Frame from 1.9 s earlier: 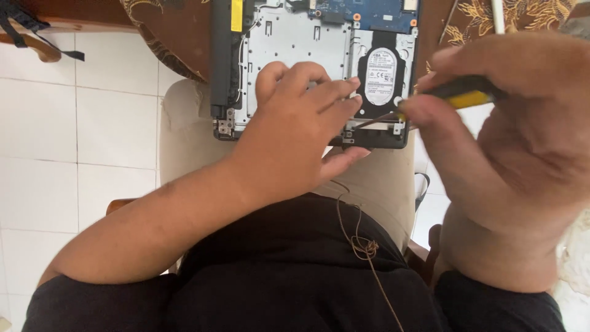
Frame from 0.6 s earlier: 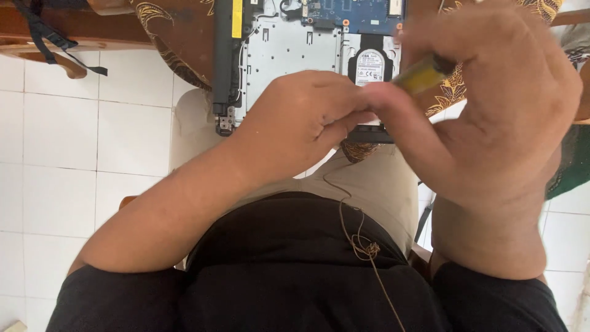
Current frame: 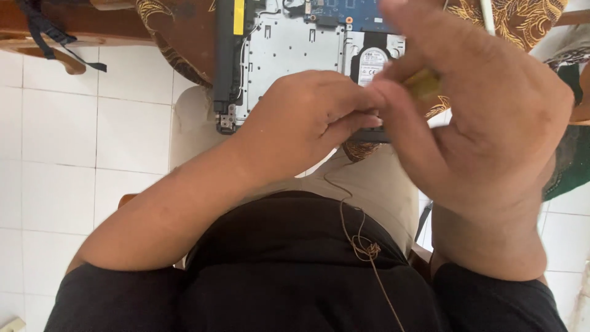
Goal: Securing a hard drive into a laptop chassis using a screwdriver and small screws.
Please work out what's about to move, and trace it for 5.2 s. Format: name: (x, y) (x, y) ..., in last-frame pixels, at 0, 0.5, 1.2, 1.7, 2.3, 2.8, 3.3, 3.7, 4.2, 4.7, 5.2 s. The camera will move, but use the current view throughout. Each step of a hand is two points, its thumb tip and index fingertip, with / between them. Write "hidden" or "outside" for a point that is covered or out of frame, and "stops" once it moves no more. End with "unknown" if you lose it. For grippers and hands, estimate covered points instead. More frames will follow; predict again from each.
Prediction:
yellow and black screwdriver: (414, 89) (413, 95) (387, 88) (423, 67) (410, 76) outside outside outside (478, 42) (426, 192) (420, 219)
left hand: (376, 122)/(363, 117) (373, 129)/(377, 114) (372, 113)/(348, 124) (354, 135)/(338, 61) (349, 130)/(338, 73) (352, 138)/(338, 63) (350, 137)/(337, 60) (351, 137)/(338, 60) (350, 136)/(341, 60) (359, 175)/(378, 170) (360, 192)/(369, 192)
right hand: (391, 70)/(394, 12) (381, 71)/(384, 73) (391, 83)/(378, 34) (396, 77)/(418, 47) (374, 110)/(414, 53) outside outside outside outside (377, 186)/(377, 176) (374, 203)/(375, 188)

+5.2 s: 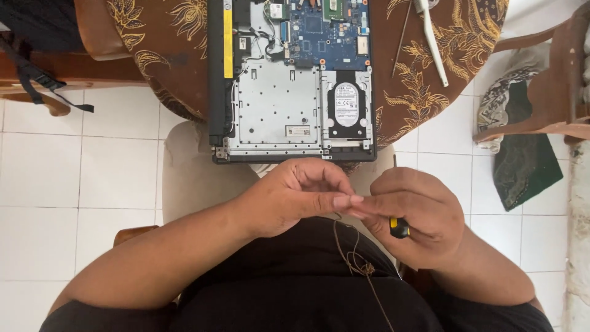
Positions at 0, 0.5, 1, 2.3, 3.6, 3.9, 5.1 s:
yellow and black screwdriver: (397, 221) (437, 222) (457, 206) hidden (436, 16) (434, 9) hidden
small black screw: hidden (327, 156) (336, 159) hidden (376, 58) (378, 55) hidden
left hand: (344, 202)/(352, 202) (321, 155)/(327, 160) (326, 158)/(331, 162) (345, 138)/(327, 77) (338, 144)/(323, 83) stops
right hand: (357, 212)/(357, 198) (451, 226)/(502, 228) (488, 226)/(540, 219) unknown

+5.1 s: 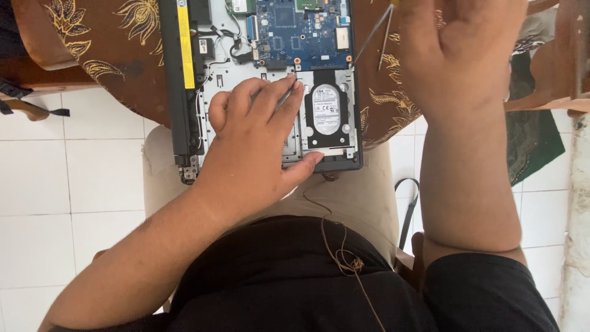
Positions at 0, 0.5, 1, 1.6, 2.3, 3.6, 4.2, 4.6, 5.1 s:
yellow and black screwdriver: hidden (393, 20) (412, 7) outside (403, 11) (403, 12) (398, 21) (400, 9) (395, 28)

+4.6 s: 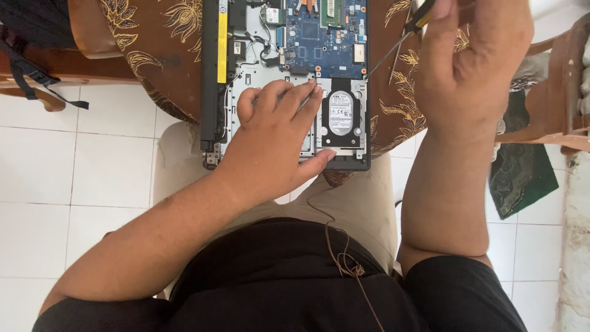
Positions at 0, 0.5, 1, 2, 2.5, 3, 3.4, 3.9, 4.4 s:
yellow and black screwdriver: (414, 24) (408, 41) (413, 36) (410, 45) (408, 39) (468, 50) (360, 112) (410, 77) (428, 39)
left hand: (332, 155)/(317, 94) (331, 153)/(318, 94) (332, 153)/(318, 94) (332, 154)/(318, 94) (333, 154)/(319, 94) (334, 169)/(316, 95) (337, 166)/(316, 93) (335, 165)/(315, 93) (332, 162)/(313, 93)
right hand: outside/(439, 6) (436, 1)/(439, 15) outside/(448, 16) outside/(436, 14) outside/(438, 17) (504, 30)/(491, 21) (366, 105)/(367, 82) (387, 86)/(384, 71) unknown

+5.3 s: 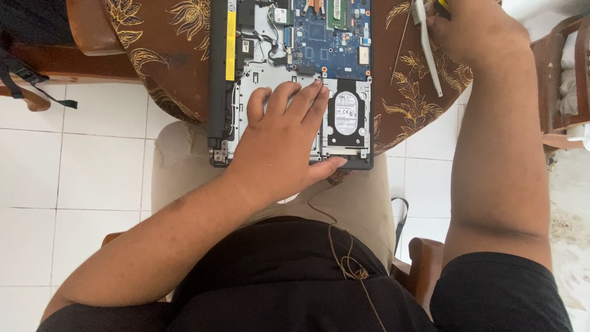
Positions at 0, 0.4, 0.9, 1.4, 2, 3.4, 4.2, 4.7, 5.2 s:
yellow and black screwdriver: (442, 6) (437, 9) (442, 5) (462, 14) (381, 181) (469, 151) (464, 151) (450, 145) (466, 97)
small black screw: hidden hidden hidden hidden hidden (320, 132) (319, 133) (319, 131) (315, 111)
left hand: (342, 161)/(322, 95) (342, 162)/(322, 95) (341, 162)/(322, 95) (333, 163)/(341, 122) (326, 171)/(333, 170) (307, 135)/(315, 132) (306, 134)/(314, 132) (306, 132)/(311, 133) (278, 119)/(303, 99)
right hand: (437, 14)/(440, 3) (438, 20)/(431, 10) (434, 19)/outside (440, 17)/(435, 21) (334, 182)/(343, 170) (521, 179)/(468, 135) (519, 182)/(471, 143) (505, 165)/(453, 136) (512, 107)/(473, 86)

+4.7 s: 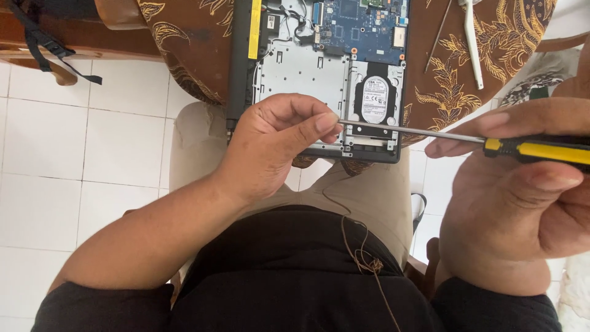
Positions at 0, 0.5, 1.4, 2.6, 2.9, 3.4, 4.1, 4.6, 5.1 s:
yellow and black screwdriver: (493, 145) (517, 90) (439, 17) (427, 12) (427, 6) (453, 1) (432, 6) (415, 12) (407, 18)
small black screw: (340, 121) (338, 98) (389, 39) (348, 58) (349, 59) (370, 46) (348, 59) (345, 61) (343, 61)
left hand: (327, 120)/(331, 122) (297, 104)/(325, 84) (348, 157)/(349, 120) (348, 160)/(354, 124) (349, 159)/(353, 125) stops
right hand: (566, 174)/(495, 134) (578, 104)/(525, 77) (469, 3)/outside outside outside outside outside outside (432, 2)/outside

